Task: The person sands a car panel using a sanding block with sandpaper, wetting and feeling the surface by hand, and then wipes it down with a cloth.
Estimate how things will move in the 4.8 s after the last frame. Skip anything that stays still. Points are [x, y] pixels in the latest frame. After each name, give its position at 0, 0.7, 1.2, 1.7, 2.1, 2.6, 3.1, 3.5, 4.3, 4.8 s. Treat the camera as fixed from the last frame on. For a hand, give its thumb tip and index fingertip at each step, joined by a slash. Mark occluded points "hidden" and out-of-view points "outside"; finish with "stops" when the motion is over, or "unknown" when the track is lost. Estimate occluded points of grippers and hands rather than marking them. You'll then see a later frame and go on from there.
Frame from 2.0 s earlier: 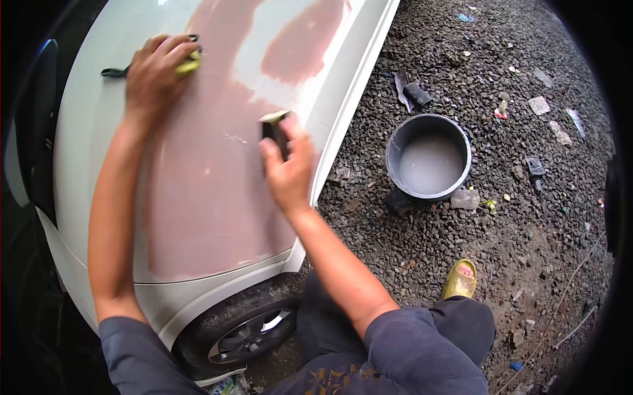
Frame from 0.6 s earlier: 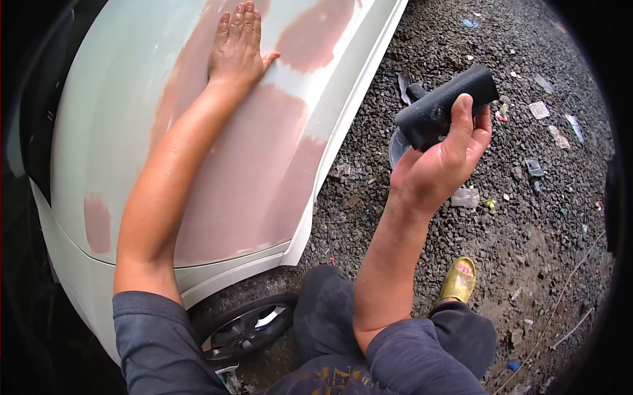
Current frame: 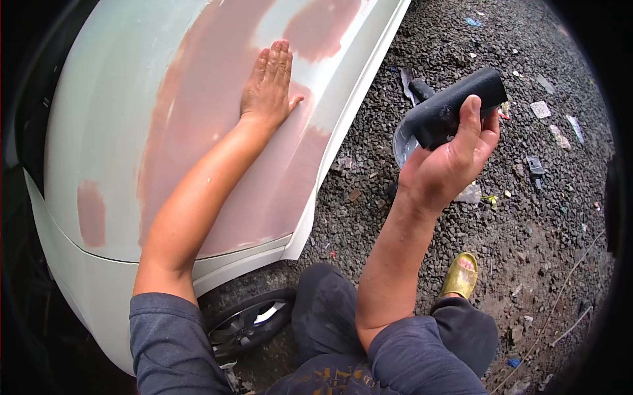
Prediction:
black sanding block with sandpaper: [455, 108] [470, 94] [458, 82] [418, 96] [314, 138] [430, 151] [415, 150] [487, 181] [443, 200] [443, 200]
yellow and gray cloth: hidden hidden hidden [404, 155] [404, 155] [404, 155] [404, 155] [404, 155] [403, 174] [303, 170]
left hand: [301, 95]/[288, 52] [292, 42]/[270, 1] [318, 135]/[306, 92] [318, 170]/[321, 134] [157, 57]/[152, 26] [352, 181]/[344, 159] [410, 263]/[409, 249] [410, 269]/[409, 253] [394, 240]/[394, 231] [414, 161]/[412, 154]
right hand: [478, 101]/[484, 95] [466, 91]/[461, 87] [467, 89]/[462, 84] [421, 86]/[423, 87] [307, 131]/[325, 126] [431, 141]/[448, 146] [425, 140]/[433, 140] [506, 178]/[502, 178] [433, 152]/[437, 152] [410, 92]/[415, 98]

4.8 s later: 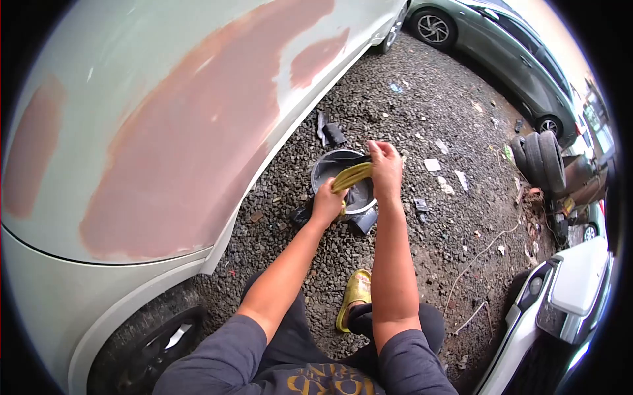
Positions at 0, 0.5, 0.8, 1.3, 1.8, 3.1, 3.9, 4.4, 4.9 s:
yellow and gray cloth: [352, 176] [317, 226] [299, 237] [318, 214] [299, 201] [299, 205] [361, 156] [333, 216] [73, 278]
left hand: [344, 190]/[342, 184] [311, 210]/[322, 209] [313, 196]/[332, 194] [335, 211]/[328, 204] [303, 202]/[293, 202] [307, 206]/[292, 204] [288, 222]/[293, 222] [296, 209]/[297, 202] [103, 315]/[41, 238]
right hand: [370, 141]/[368, 145] [340, 195]/[340, 198] [321, 189]/[317, 181] [311, 176]/[310, 172] [293, 174]/[287, 176] [283, 185]/[291, 175] [326, 137]/[323, 144] [313, 242]/[291, 239] [363, 146]/[371, 151]

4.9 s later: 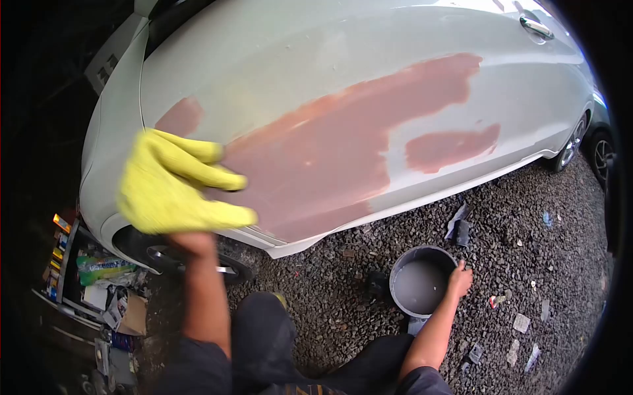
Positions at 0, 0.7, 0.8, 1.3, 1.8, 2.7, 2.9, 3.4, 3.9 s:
yellow and gray cloth: [173, 186] outside [470, 7] [334, 63] [383, 96] [357, 179] [311, 204] [431, 170] [504, 127]
left hand: [157, 208]/[158, 171] [484, 19]/outside [498, 35]/[494, 6] [348, 93]/[346, 67] [392, 119]/[407, 103] [352, 195]/[376, 185] [304, 223]/[326, 211] [431, 186]/[450, 171] [498, 140]/[502, 130]
right hand: [463, 261]/[468, 271] [455, 260]/[469, 267] [454, 260]/[469, 266] [453, 269]/[469, 273] [458, 270]/[471, 276] stops

